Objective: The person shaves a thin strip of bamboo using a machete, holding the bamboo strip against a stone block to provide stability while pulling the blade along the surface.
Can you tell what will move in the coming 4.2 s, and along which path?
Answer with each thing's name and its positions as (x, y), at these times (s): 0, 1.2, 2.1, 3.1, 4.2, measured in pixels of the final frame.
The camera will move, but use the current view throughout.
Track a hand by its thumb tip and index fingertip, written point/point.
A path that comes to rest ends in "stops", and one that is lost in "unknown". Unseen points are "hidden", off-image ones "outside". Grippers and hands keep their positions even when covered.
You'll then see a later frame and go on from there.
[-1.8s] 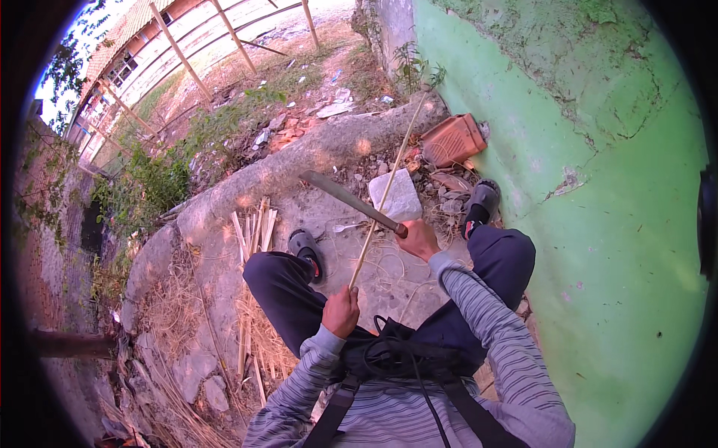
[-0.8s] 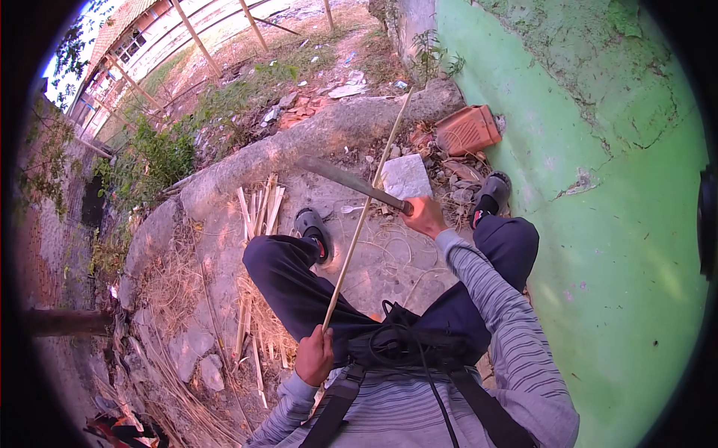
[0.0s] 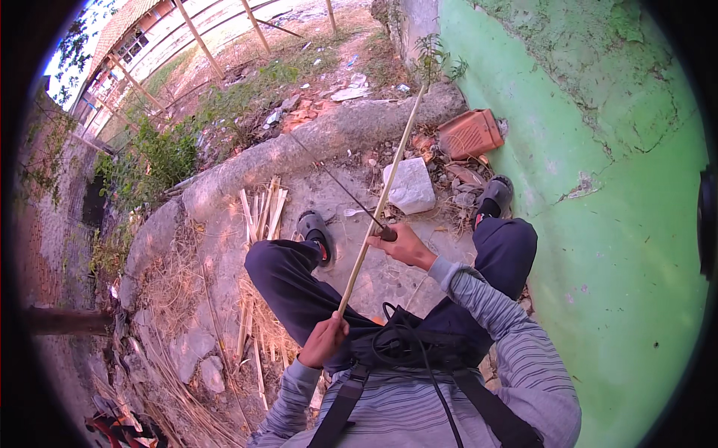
machete with dark handle: (342, 187) (361, 249) (362, 243) (352, 228) (400, 158)
long thin bamboo strip: (380, 205) (396, 213) (395, 215) (393, 214) (394, 205)
left hand: (335, 313)/(344, 333) (392, 288)/(376, 288) (387, 294)/(371, 296) (367, 308)/(355, 307) (352, 317)/(337, 318)
right hand: (371, 241)/(377, 242) (404, 282)/(401, 281) (399, 276)/(402, 276) (396, 259)/(398, 257) (394, 208)/(386, 206)

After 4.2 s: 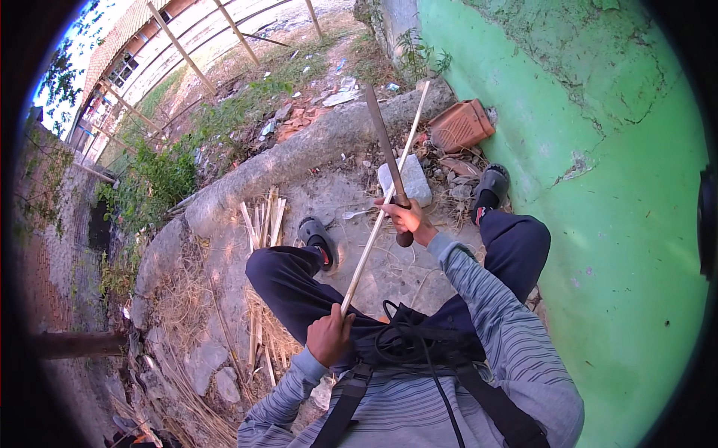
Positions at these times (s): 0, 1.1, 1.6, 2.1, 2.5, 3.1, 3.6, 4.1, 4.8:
machete with dark handle: (387, 157) (343, 239) (347, 234) (351, 219) (356, 202) (375, 186) (357, 205) stops
long thin bamboo strip: (385, 204) (389, 208) (396, 216) (390, 227) (390, 228) (392, 220) (396, 199) (405, 203) (402, 210)
left hand: (352, 317)/(338, 319) (392, 282)/(372, 275) (387, 298)/(369, 292) (375, 320)/(355, 310) (371, 321)/(350, 314) (362, 268)/(372, 284) (371, 258)/(374, 268) (372, 262)/(377, 274) (364, 278)/(366, 294)
right hand: (385, 207)/(378, 205) (394, 266)/(397, 260) (401, 253)/(404, 247) (403, 241)/(405, 233) (400, 238)/(403, 233) (381, 243)/(391, 249) (394, 246)/(404, 245) (399, 249)/(402, 246) (404, 239)/(408, 235)

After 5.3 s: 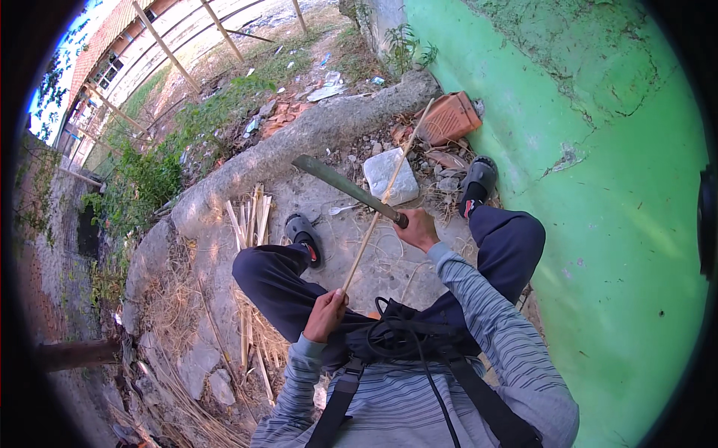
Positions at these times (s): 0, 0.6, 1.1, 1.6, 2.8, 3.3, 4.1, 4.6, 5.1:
machete with dark handle: (350, 188) (345, 195) (336, 210) (351, 188) (382, 173) (328, 212) (333, 214) (342, 198) (353, 189)
long thin bamboo strip: (381, 206) (376, 209) (367, 223) (365, 236) (362, 254) (376, 211) (377, 212) (378, 201) (372, 206)
left hand: (341, 288)/(346, 304) (336, 302)/(342, 316) (323, 313)/(327, 328) (317, 335)/(320, 349) (306, 355)/(305, 370) (334, 294)/(335, 318) (344, 288)/(338, 314) (346, 286)/(344, 311) (339, 298)/(339, 323)
right hand: (394, 225)/(396, 221) (388, 230)/(389, 224) (389, 229)/(392, 225) (398, 213)/(401, 210) (414, 210)/(419, 210) (382, 243)/(387, 239) (385, 245)/(388, 240) (392, 231)/(395, 229) (397, 224)/(400, 223)

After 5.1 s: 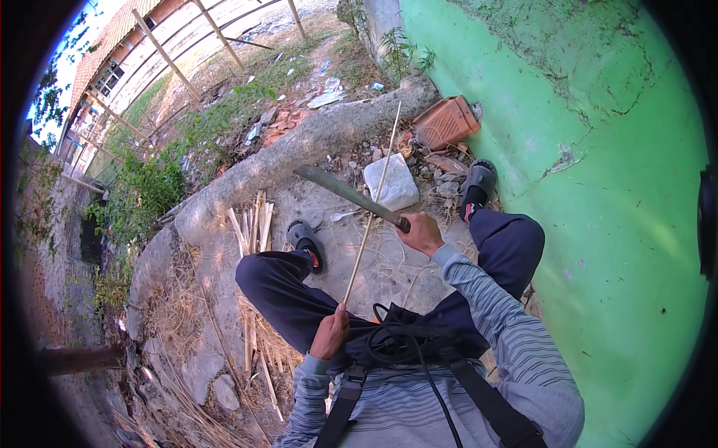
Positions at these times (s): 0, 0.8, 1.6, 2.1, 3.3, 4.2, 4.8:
machete with dark handle: (353, 196) (337, 235) (345, 218) (362, 196) (351, 216) (386, 178) (365, 170)
long thin bamboo strip: (372, 213) (380, 212) (376, 220) (377, 229) (365, 246) (372, 247) (368, 252)
left hand: (341, 303)/(341, 327) (348, 298)/(347, 322) (342, 310)/(341, 334) (339, 317)/(338, 342) (324, 344)/(325, 368) (329, 351)/(324, 360) (381, 251)/(378, 254)
right hand: (397, 229)/(400, 228) (394, 248)/(397, 245) (395, 240)/(397, 238) (401, 231)/(405, 228) (399, 234)/(403, 231) (379, 226)/(388, 230) (382, 225)/(386, 229)

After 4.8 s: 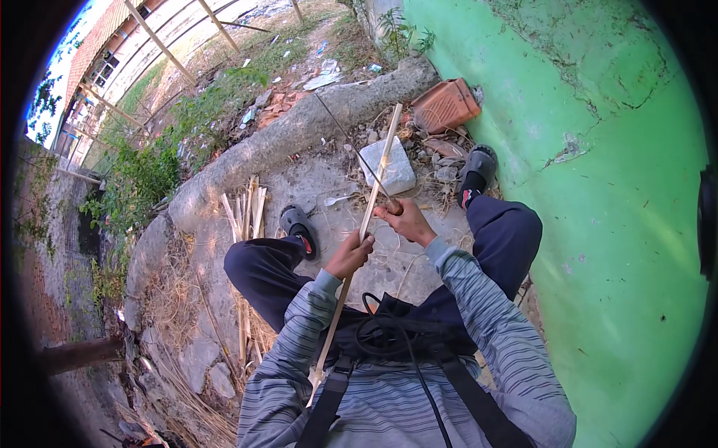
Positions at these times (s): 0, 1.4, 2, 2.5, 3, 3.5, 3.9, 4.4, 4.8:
machete with dark handle: (358, 153) (381, 193) (407, 174) (341, 237) (356, 227) (345, 241) (353, 232) (345, 242) (355, 230)
long thin bamboo strip: (360, 240) (369, 247) (375, 248) (377, 236) (379, 235) (375, 238) (376, 242) stops
left hand: (374, 239)/(371, 242) (373, 237)/(379, 242) (368, 279)/(365, 292) (370, 264)/(368, 277) (371, 271)/(366, 282) (368, 272)/(363, 282) (367, 279)/(361, 289) (365, 281)/(358, 290) (365, 286)/(358, 294)
right hand: (375, 212)/(380, 216) (382, 222)/(388, 225) (398, 203)/(400, 209) (382, 268)/(390, 266) (391, 260)/(396, 259) (390, 267)/(392, 264) (393, 260)/(396, 258) (389, 267)/(392, 264) (394, 259)/(398, 257)

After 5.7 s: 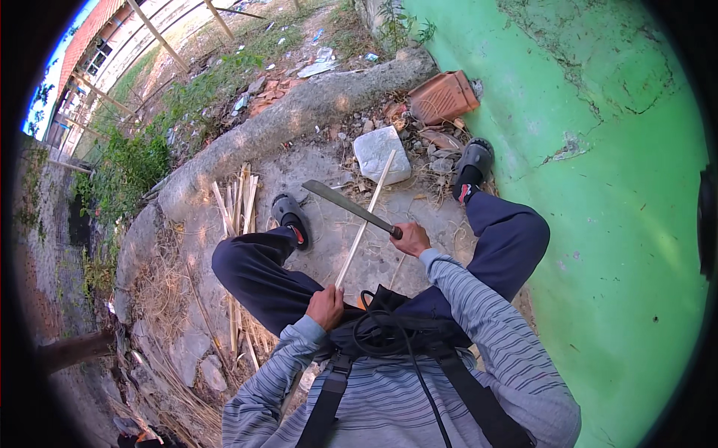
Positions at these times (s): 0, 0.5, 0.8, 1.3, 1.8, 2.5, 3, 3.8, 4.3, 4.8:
machete with dark handle: (353, 208) (360, 190) (347, 194) (384, 152) (405, 118) (354, 152) (350, 154) (393, 140) (361, 157) (349, 175)
left hand: (342, 289)/(335, 296) (335, 298)/(328, 303) (330, 302)/(323, 309) (333, 306)/(325, 311) (341, 299)/(333, 297) (371, 201)/(374, 213) (376, 200)/(384, 211) (378, 203)/(390, 209) (372, 204)/(373, 213) (377, 207)/(370, 210)
right hand: (392, 237)/(396, 235) (394, 225)/(400, 222) (389, 222)/(394, 217) (385, 198)/(386, 202) (387, 175)/(387, 173) (389, 200)/(400, 198) (386, 198)/(394, 192) (389, 188)/(392, 192) (390, 202)/(401, 202) (397, 203)/(400, 199)

